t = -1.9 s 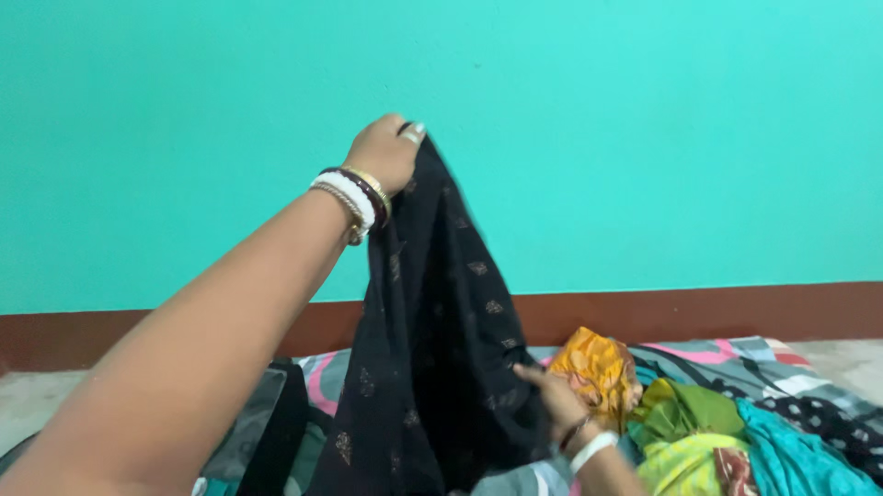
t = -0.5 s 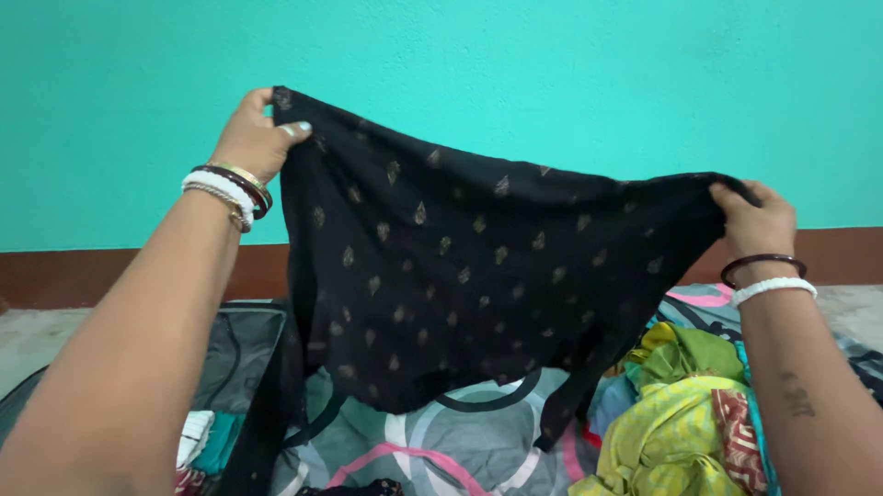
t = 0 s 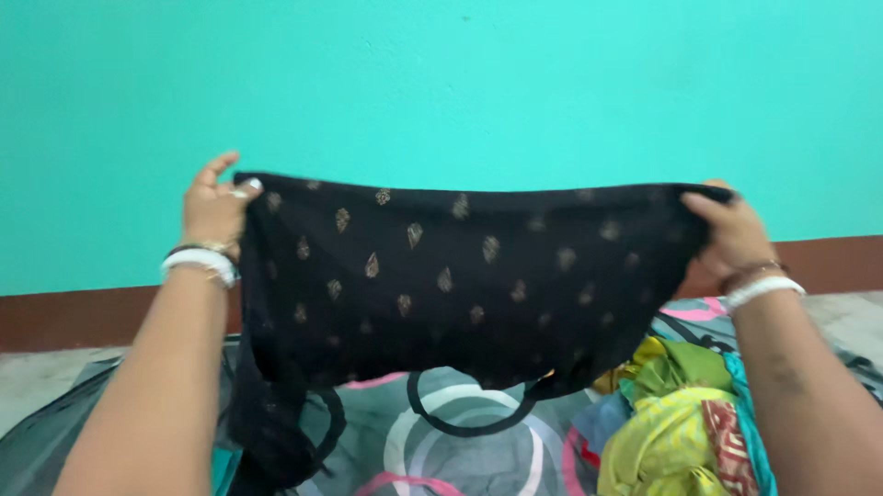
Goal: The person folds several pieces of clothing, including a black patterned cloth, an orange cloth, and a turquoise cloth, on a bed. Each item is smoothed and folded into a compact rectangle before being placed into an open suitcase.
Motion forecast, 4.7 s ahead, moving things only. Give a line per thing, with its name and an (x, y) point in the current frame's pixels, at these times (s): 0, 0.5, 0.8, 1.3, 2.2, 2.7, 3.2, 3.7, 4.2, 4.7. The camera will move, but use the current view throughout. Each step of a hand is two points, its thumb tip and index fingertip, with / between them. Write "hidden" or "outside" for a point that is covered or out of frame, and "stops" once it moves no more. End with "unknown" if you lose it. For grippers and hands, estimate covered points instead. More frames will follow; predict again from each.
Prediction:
black patterned garment: (462, 282) (466, 332) (438, 322) (441, 306) (450, 376) (451, 351) (443, 220) (459, 380) (455, 376) (449, 343)
left hand: (253, 184)/(231, 149) (492, 216)/(487, 137) (416, 187)/(417, 142) (375, 200)/(388, 174) (386, 462)/(402, 457) (399, 355)/(403, 349) (373, 231)/(381, 220) (393, 457)/(406, 457) (403, 432)/(411, 423) (451, 404)/(459, 363)
right hand: (692, 202)/(697, 198) (510, 189)/(520, 166) (551, 267)/(547, 248) (533, 226)/(532, 217) (539, 473)/(532, 467) (539, 364)/(534, 358) (583, 229)/(575, 225) (551, 450)/(552, 453) (559, 428)/(552, 424) (491, 409)/(489, 361)

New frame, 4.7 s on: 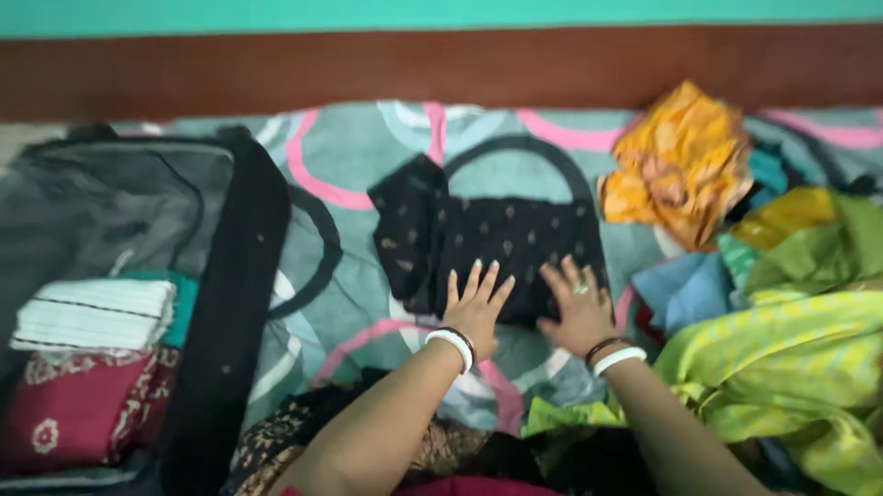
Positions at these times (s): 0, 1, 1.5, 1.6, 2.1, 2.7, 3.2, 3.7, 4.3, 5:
black patterned garment: (499, 245) (511, 292) (518, 303) stops
left hand: (491, 319)/(507, 266) (489, 376)/(507, 327) (537, 337)/(525, 295) (536, 341)/(524, 297) (501, 309)/(482, 266) (534, 334)/(522, 284) (494, 301)/(473, 259) (529, 336)/(515, 290) (512, 306)/(491, 263) (499, 309)/(477, 268)
right hand: (543, 324)/(547, 263) (558, 383)/(540, 328) (520, 332)/(532, 292) (518, 334)/(531, 294) (554, 308)/(574, 273) (507, 333)/(518, 290) (565, 296)/(601, 264) (523, 326)/(539, 286) (535, 309)/(551, 271) (557, 307)/(585, 274)

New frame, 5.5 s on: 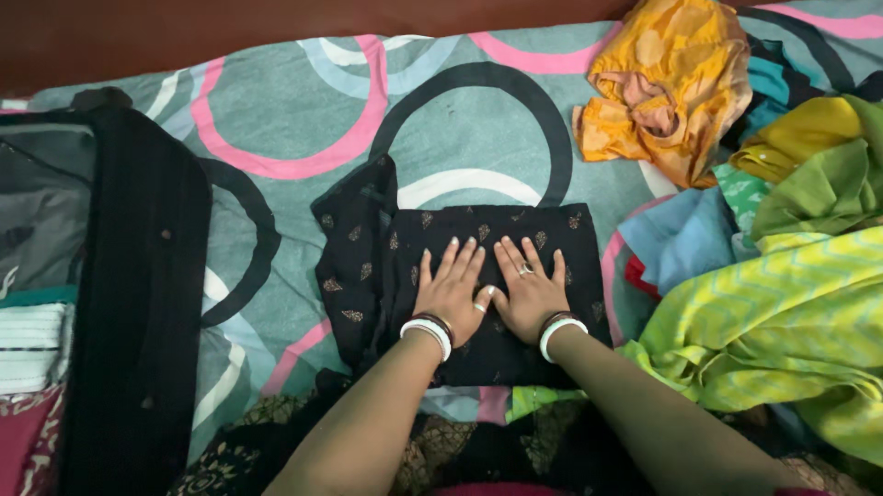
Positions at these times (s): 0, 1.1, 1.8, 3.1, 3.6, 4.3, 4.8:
black patterned garment: (476, 282) (476, 282) (476, 282) (476, 282) (476, 282) (476, 282) (457, 284)
left hand: (489, 293)/(480, 251) (469, 284)/(448, 242) (495, 294)/(475, 246) (456, 271)/(424, 232) (497, 288)/(483, 243) (386, 242)/(346, 222) (308, 236)/(277, 243)
right hand: (494, 293)/(501, 247) (516, 278)/(536, 238) (489, 297)/(491, 247) (519, 268)/(550, 226) (483, 286)/(492, 242) (515, 278)/(544, 236) (493, 299)/(507, 252)

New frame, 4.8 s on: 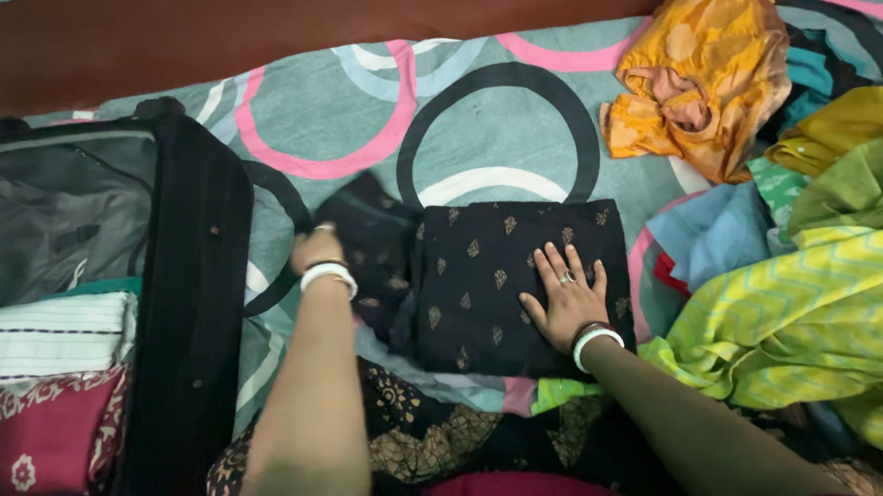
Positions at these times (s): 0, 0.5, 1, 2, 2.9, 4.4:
black patterned garment: (490, 282) (490, 279) (525, 285) stops
left hand: (342, 230)/(313, 236) (276, 238)/(262, 248) (528, 272)/(518, 257) (513, 315)/(515, 265) (530, 312)/(508, 253) (453, 358)/(476, 300)
right hand: (526, 298)/(542, 251) (524, 293)/(541, 247) (539, 306)/(540, 264) (507, 286)/(517, 242) (505, 292)/(521, 244) (577, 328)/(566, 302)

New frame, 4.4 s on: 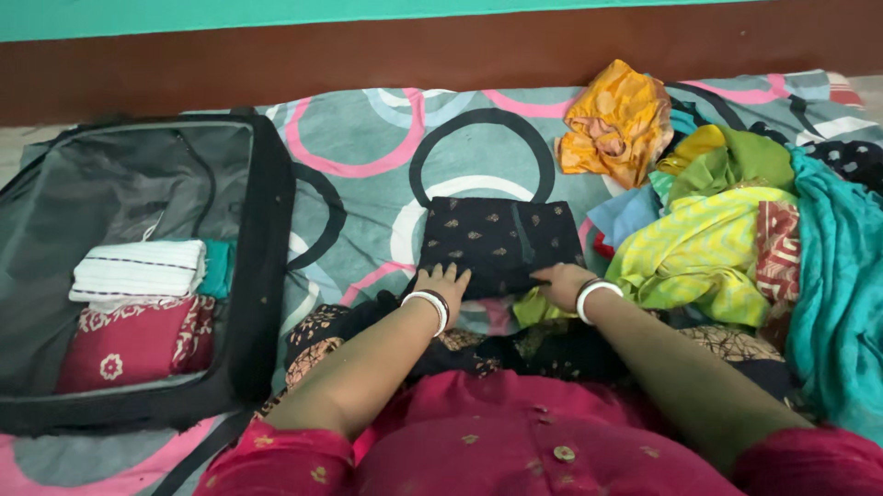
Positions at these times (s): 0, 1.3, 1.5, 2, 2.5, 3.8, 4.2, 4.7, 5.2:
left hand: (450, 311)/(466, 268) (423, 250)/(408, 238) (421, 225)/(391, 207) (426, 241)/(405, 202) (403, 249)/(393, 256) (399, 274)/(391, 275) (404, 240)/(399, 232) (483, 270)/(481, 243) (448, 246)/(428, 221)
right hand: (542, 291)/(533, 276) (560, 261)/(558, 252) (563, 232)/(557, 223) (557, 248)/(563, 248) (572, 258)/(572, 264) (575, 291)/(581, 286) (562, 252)/(562, 239) (489, 271)/(488, 246) (529, 254)/(543, 227)

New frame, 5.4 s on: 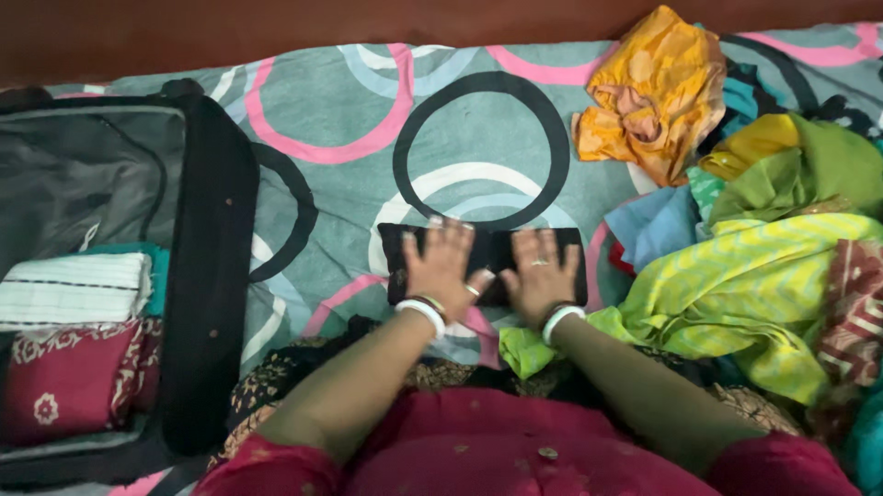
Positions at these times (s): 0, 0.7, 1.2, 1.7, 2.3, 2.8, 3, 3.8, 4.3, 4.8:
left hand: (480, 276)/(463, 230) (485, 284)/(456, 238) (499, 286)/(488, 242) (494, 275)/(467, 236) (513, 305)/(499, 253) (484, 284)/(456, 242) (463, 269)/(425, 228) (483, 287)/(455, 240) (502, 282)/(481, 240) (493, 287)/(472, 247)
right hand: (507, 279)/(519, 238) (495, 290)/(519, 245) (482, 300)/(487, 255) (490, 282)/(507, 239) (477, 329)/(478, 269) (504, 322)/(528, 246) (525, 304)/(562, 236) (498, 321)/(518, 241) (487, 293)/(492, 247) (496, 289)/(504, 250)

